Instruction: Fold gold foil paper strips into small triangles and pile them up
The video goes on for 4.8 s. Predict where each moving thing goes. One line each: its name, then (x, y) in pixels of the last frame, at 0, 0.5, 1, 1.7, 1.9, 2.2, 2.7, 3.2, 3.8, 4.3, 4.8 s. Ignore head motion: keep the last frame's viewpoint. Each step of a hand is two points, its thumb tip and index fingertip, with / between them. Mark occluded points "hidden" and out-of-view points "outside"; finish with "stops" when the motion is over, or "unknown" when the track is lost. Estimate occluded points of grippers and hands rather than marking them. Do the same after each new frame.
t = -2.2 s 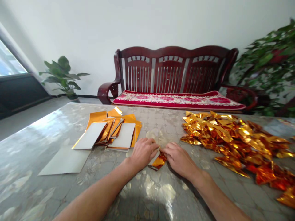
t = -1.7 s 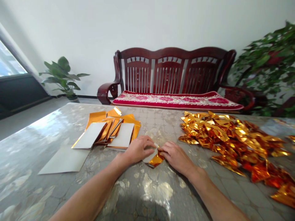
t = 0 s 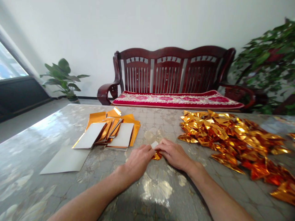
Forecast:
gold foil paper with white backing: (156, 152) (156, 151) (154, 151) (153, 151) (154, 151) (154, 151) (153, 151) (153, 151) (150, 154) stops
left hand: (151, 155)/(153, 156) (153, 162)/(156, 159) (152, 166)/(158, 157) (153, 164)/(159, 157) (152, 163)/(158, 158) (153, 165)/(157, 161) (153, 165)/(155, 163) (151, 166)/(157, 158) (151, 170)/(154, 167) (150, 171)/(153, 169) (151, 166)/(155, 165)
right hand: (160, 150)/(154, 151) (162, 150)/(157, 151) (159, 150)/(159, 150) (159, 150)/(158, 146) (159, 148)/(158, 147) (160, 145)/(157, 146) (159, 146)/(158, 146) (157, 147)/(157, 147) (157, 153)/(157, 153) stops

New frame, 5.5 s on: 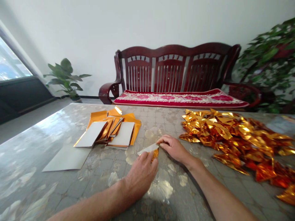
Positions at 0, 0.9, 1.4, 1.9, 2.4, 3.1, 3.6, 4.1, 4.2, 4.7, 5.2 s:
left hand: (156, 169)/(153, 169) (154, 167)/(154, 165) (153, 166)/(155, 160) (156, 173)/(157, 164) (151, 159)/(151, 162) (152, 163)/(157, 157) (151, 156)/(152, 159) (147, 153)/(145, 142) (148, 154)/(145, 145) (145, 148)/(144, 149) (146, 152)/(145, 154)
right hand: (162, 144)/(157, 145) (157, 147)/(158, 148) (159, 145)/(159, 145) (157, 148)/(156, 149) (158, 148)/(155, 151) (157, 148)/(154, 149) (157, 148)/(150, 141) (158, 148)/(152, 143) (158, 148)/(151, 142) (158, 148)/(155, 148) (156, 149)/(157, 152)

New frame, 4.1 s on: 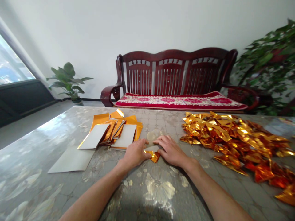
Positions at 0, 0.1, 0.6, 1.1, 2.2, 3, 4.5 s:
gold foil paper with white backing: (153, 154) (154, 154) (154, 155) (154, 156) (154, 156) (153, 157) (159, 147)
left hand: (149, 155)/(147, 144) (150, 155)/(147, 147) (147, 150)/(147, 151) (149, 154)/(147, 156) (150, 154)/(146, 150) (147, 158)/(145, 160) (158, 151)/(158, 150)
right hand: (160, 149)/(154, 144) (160, 150)/(153, 144) (160, 150)/(157, 150) (158, 151)/(159, 154) (158, 152)/(157, 152) (160, 154)/(159, 157) (165, 150)/(159, 137)

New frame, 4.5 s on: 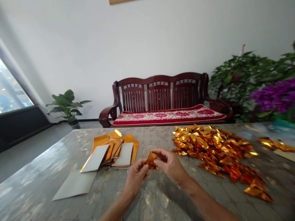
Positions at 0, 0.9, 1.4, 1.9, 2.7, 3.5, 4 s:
gold foil paper with white backing: (151, 161) (151, 166) (150, 168) (151, 170) (150, 172) (149, 172) (147, 173)
left hand: (150, 164)/(151, 164) (148, 158)/(150, 167) (148, 157)/(149, 160) (148, 155)/(148, 160) (148, 155)/(147, 162) (148, 157)/(147, 163) (147, 161)/(147, 166)
right hand: (155, 162)/(150, 153) (153, 158)/(150, 157) (152, 159)/(151, 157) (153, 159)/(151, 159) (152, 162)/(148, 160) (153, 161)/(151, 163) (151, 162)/(153, 162)

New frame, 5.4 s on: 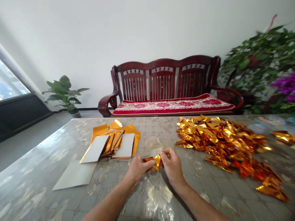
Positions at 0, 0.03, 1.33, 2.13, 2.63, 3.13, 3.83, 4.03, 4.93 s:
left hand: (158, 160)/(157, 162) (158, 160)/(156, 162) (146, 156)/(146, 155) (146, 160)/(148, 160) (149, 165)/(149, 166) (148, 167)/(148, 167) (149, 166)/(149, 165) (150, 167)/(149, 165) (151, 168)/(155, 166)
right hand: (159, 150)/(163, 155) (159, 150)/(163, 155) (156, 155)/(157, 159) (156, 157)/(152, 161) (156, 159)/(156, 161) (155, 158)/(155, 160) (156, 159)/(155, 160) (156, 158)/(155, 160) (163, 155)/(159, 156)

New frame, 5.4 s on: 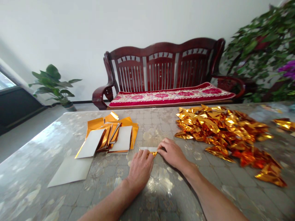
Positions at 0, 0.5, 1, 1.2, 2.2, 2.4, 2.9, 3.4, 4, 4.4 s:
gold foil paper with white backing: (151, 151) (151, 151) (150, 151) (151, 150) (151, 154) (150, 154) (149, 155) (150, 156) stops
left hand: (152, 159)/(152, 160) (152, 158)/(152, 160) (153, 161)/(158, 152) (152, 160)/(156, 152) (151, 155)/(152, 157) (147, 154)/(146, 145) (150, 153)/(143, 149) (149, 154)/(144, 152) (145, 152)/(145, 154) (144, 154)/(144, 155)
right hand: (158, 149)/(159, 151) (160, 148)/(159, 150) (160, 148)/(160, 147) (160, 148)/(159, 147) (156, 150)/(156, 147) (156, 150)/(156, 147) (155, 150)/(154, 147) (155, 152)/(155, 149) (155, 150)/(156, 151) (156, 150)/(156, 153)

